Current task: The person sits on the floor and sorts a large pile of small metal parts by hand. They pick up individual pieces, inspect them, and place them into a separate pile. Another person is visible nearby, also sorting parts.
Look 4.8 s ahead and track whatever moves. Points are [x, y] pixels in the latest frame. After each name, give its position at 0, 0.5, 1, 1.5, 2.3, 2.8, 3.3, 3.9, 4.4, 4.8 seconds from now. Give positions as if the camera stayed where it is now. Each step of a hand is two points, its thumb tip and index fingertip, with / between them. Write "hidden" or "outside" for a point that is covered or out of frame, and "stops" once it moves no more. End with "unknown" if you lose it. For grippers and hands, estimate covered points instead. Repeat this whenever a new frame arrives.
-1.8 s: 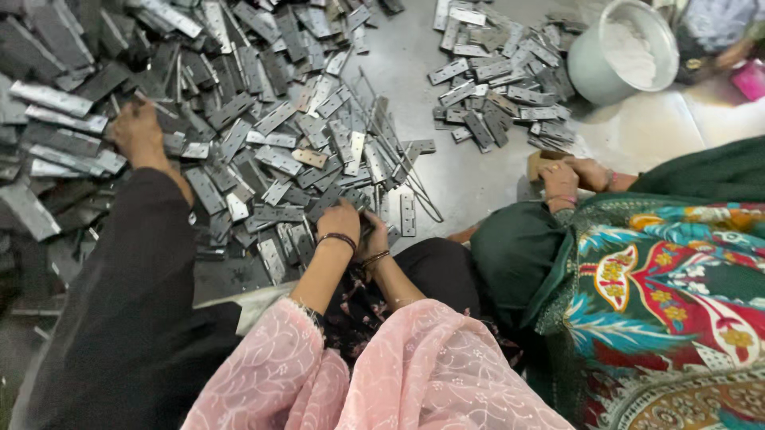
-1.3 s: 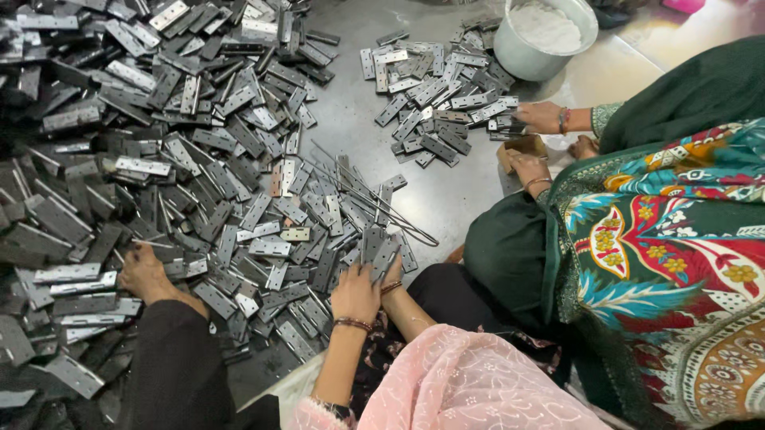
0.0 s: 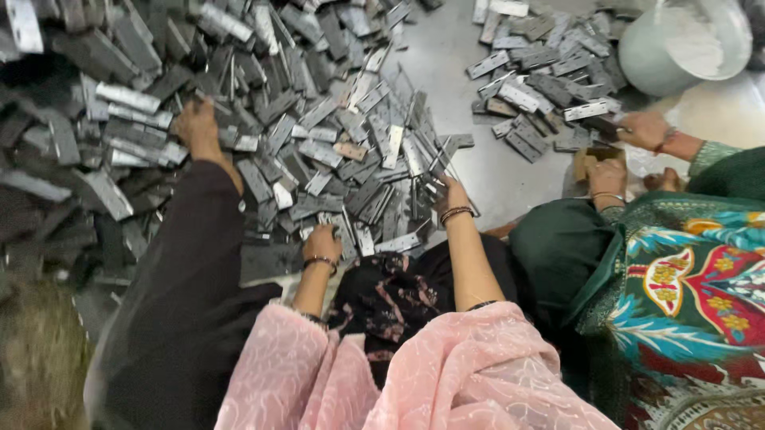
left hand: [338, 238]/[335, 228] [331, 223]/[329, 203] [371, 187]/[359, 145] [376, 198]/[370, 158] [367, 270]/[373, 252] [360, 246]/[338, 211] [347, 235]/[337, 220] [335, 227]/[335, 215] [333, 233]/[333, 210] [344, 227]/[337, 206]
right hand: [445, 174]/[435, 169] [414, 217]/[416, 200] [401, 233]/[391, 197] [390, 233]/[386, 195] [400, 235]/[399, 214] [406, 228]/[410, 214] [409, 238]/[398, 232] [410, 255]/[400, 236] [408, 245]/[406, 230] [409, 220]/[410, 220]

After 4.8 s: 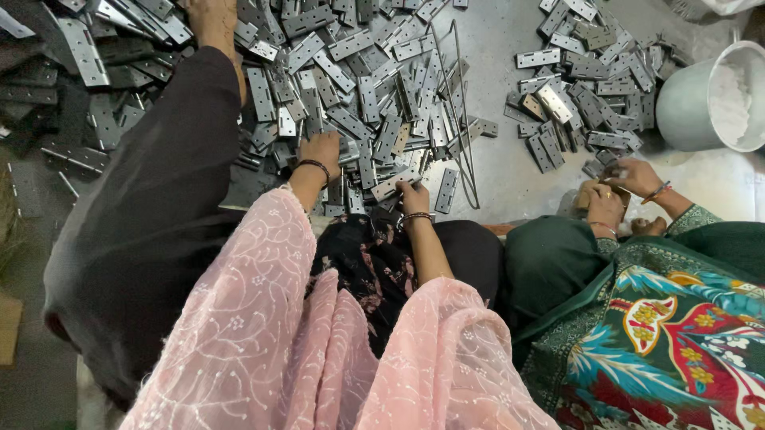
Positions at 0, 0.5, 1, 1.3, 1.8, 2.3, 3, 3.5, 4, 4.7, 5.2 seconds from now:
bunch of metal hinges: hidden [392, 173] [391, 164] [387, 167] [358, 168] [366, 160] [365, 167] [372, 163] [402, 161] [431, 168] [515, 129]
left hand: [333, 165]/[333, 140] [385, 160]/[375, 132] [383, 173]/[370, 136] [376, 181]/[371, 149] [357, 179]/[334, 164] [366, 179]/[362, 159] [361, 182]/[357, 150] [361, 176]/[356, 146] [381, 168]/[387, 149] [405, 182]/[412, 161] [351, 161]/[354, 145]
right hand: [400, 182]/[400, 182] [392, 179]/[395, 178] [385, 181]/[394, 178] [379, 187]/[396, 178] [363, 188]/[377, 169] [374, 184]/[383, 161] [371, 183]/[381, 159] [376, 181]/[385, 155] [395, 171]/[395, 165] [448, 175]/[436, 156] [536, 139]/[521, 113]

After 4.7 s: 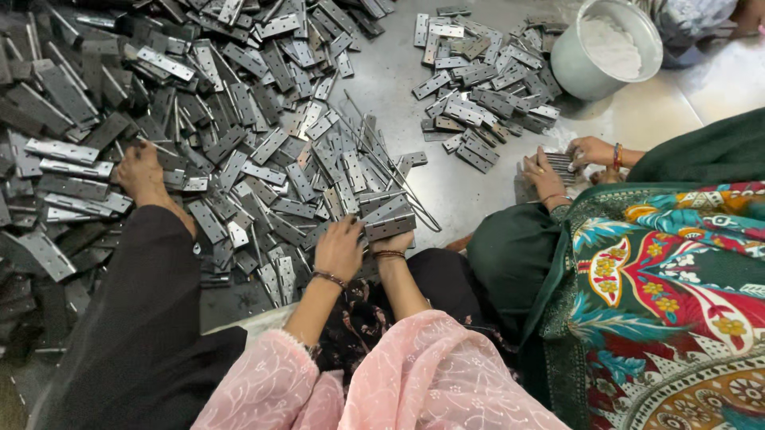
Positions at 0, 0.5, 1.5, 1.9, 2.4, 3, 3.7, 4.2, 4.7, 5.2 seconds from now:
bunch of metal hinges: [386, 217] [446, 147] hidden hidden hidden hidden hidden hidden hidden hidden
long bent wire rods: [386, 166] [386, 166] [386, 166] [377, 159] [373, 143] [442, 121] [477, 132] [463, 122] [461, 123] [468, 125]
left hand: [363, 244]/[361, 224] [313, 247]/[310, 232] [304, 278]/[300, 261] [302, 290]/[294, 263] [301, 289]/[292, 260] stops
right hand: [408, 214]/[391, 202] [467, 146]/[444, 131] [405, 191]/[413, 182] [403, 211]/[418, 200] [396, 184]/[403, 175] [424, 168]/[436, 158] [436, 175]/[450, 168] [427, 170]/[440, 161] stops

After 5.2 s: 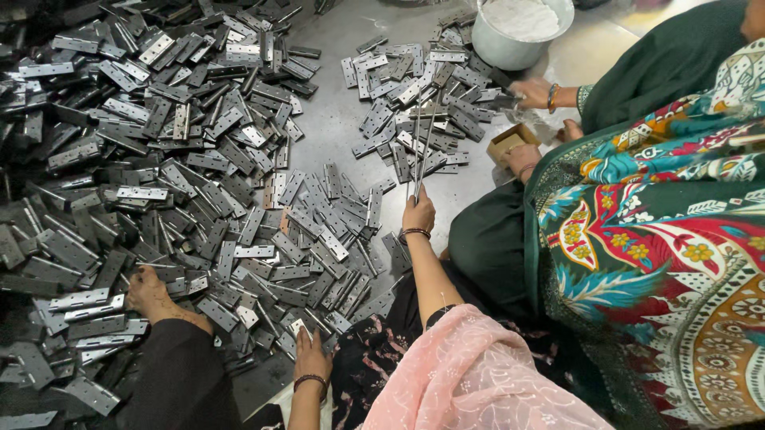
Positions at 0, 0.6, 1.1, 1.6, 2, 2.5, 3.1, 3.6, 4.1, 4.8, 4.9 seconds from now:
long bent wire rods: [422, 146] [427, 147] [438, 146] [339, 200] [342, 205] [344, 208] [351, 209] [349, 209] [349, 205] [357, 199] [357, 199]
left hand: [331, 354]/[314, 329] [330, 352]/[313, 327] [327, 353]/[311, 329] [330, 352]/[312, 328] [330, 354]/[313, 329] [328, 354]/[313, 330] [332, 356]/[315, 330] [333, 353]/[315, 328] [333, 352]/[319, 327] [325, 307]/[320, 288] [331, 300]/[327, 279]
right hand: [412, 197]/[421, 183] [416, 196]/[424, 185] [416, 195]/[428, 184] [361, 230]/[360, 214] [372, 244]/[373, 234] [374, 247]/[372, 235] [384, 248]/[385, 241] [386, 249]/[386, 246] [389, 247]/[388, 242] [369, 278]/[362, 261] [371, 267]/[366, 252]

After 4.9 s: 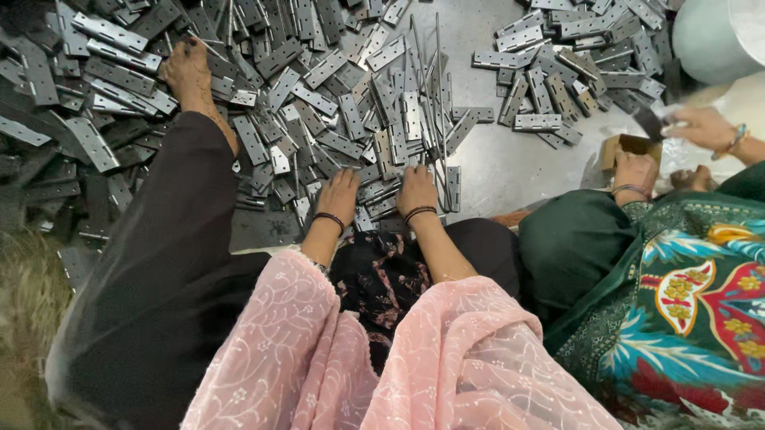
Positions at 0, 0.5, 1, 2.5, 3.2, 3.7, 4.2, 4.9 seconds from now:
left hand: [349, 197]/[356, 175] [362, 188]/[362, 177] [332, 213]/[329, 196] [301, 124]/[248, 112] [337, 191]/[348, 161] [314, 185]/[289, 158] [279, 163]/[259, 143] [336, 191]/[318, 161]
right hand: [404, 191]/[409, 174] [421, 189]/[442, 163] [424, 180]/[428, 172] [384, 219]/[367, 184] [385, 207]/[378, 191] [381, 183]/[392, 175] [363, 186]/[380, 161] [357, 196]/[377, 167]

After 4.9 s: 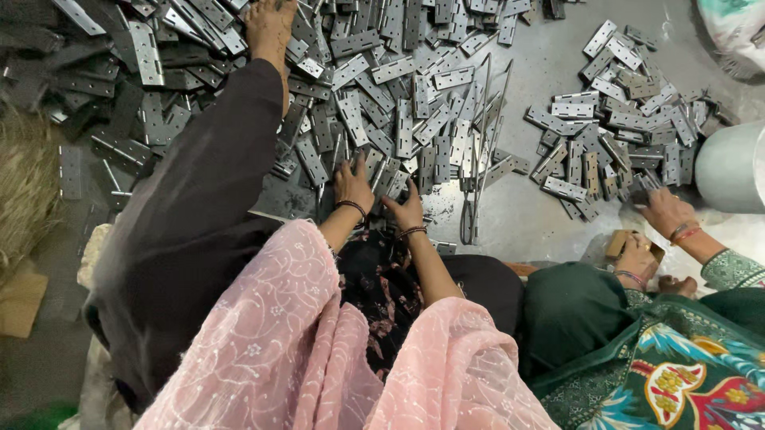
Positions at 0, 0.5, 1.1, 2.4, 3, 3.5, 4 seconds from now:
bunch of metal hinges: [386, 178] [388, 179] [412, 173] [393, 171] [421, 186] [439, 201] [492, 188]
left hand: [367, 187]/[361, 152] [384, 195]/[356, 169] [402, 187]/[393, 157] [380, 178]/[387, 149] [411, 209]/[432, 173] [432, 227]/[450, 205] [402, 215]/[412, 202]
right hand: [384, 199]/[411, 178] [388, 202]/[405, 183] [404, 196]/[421, 172] [395, 187]/[414, 167] [431, 188]/[421, 175] [452, 210]/[437, 189] [514, 204]/[514, 182]

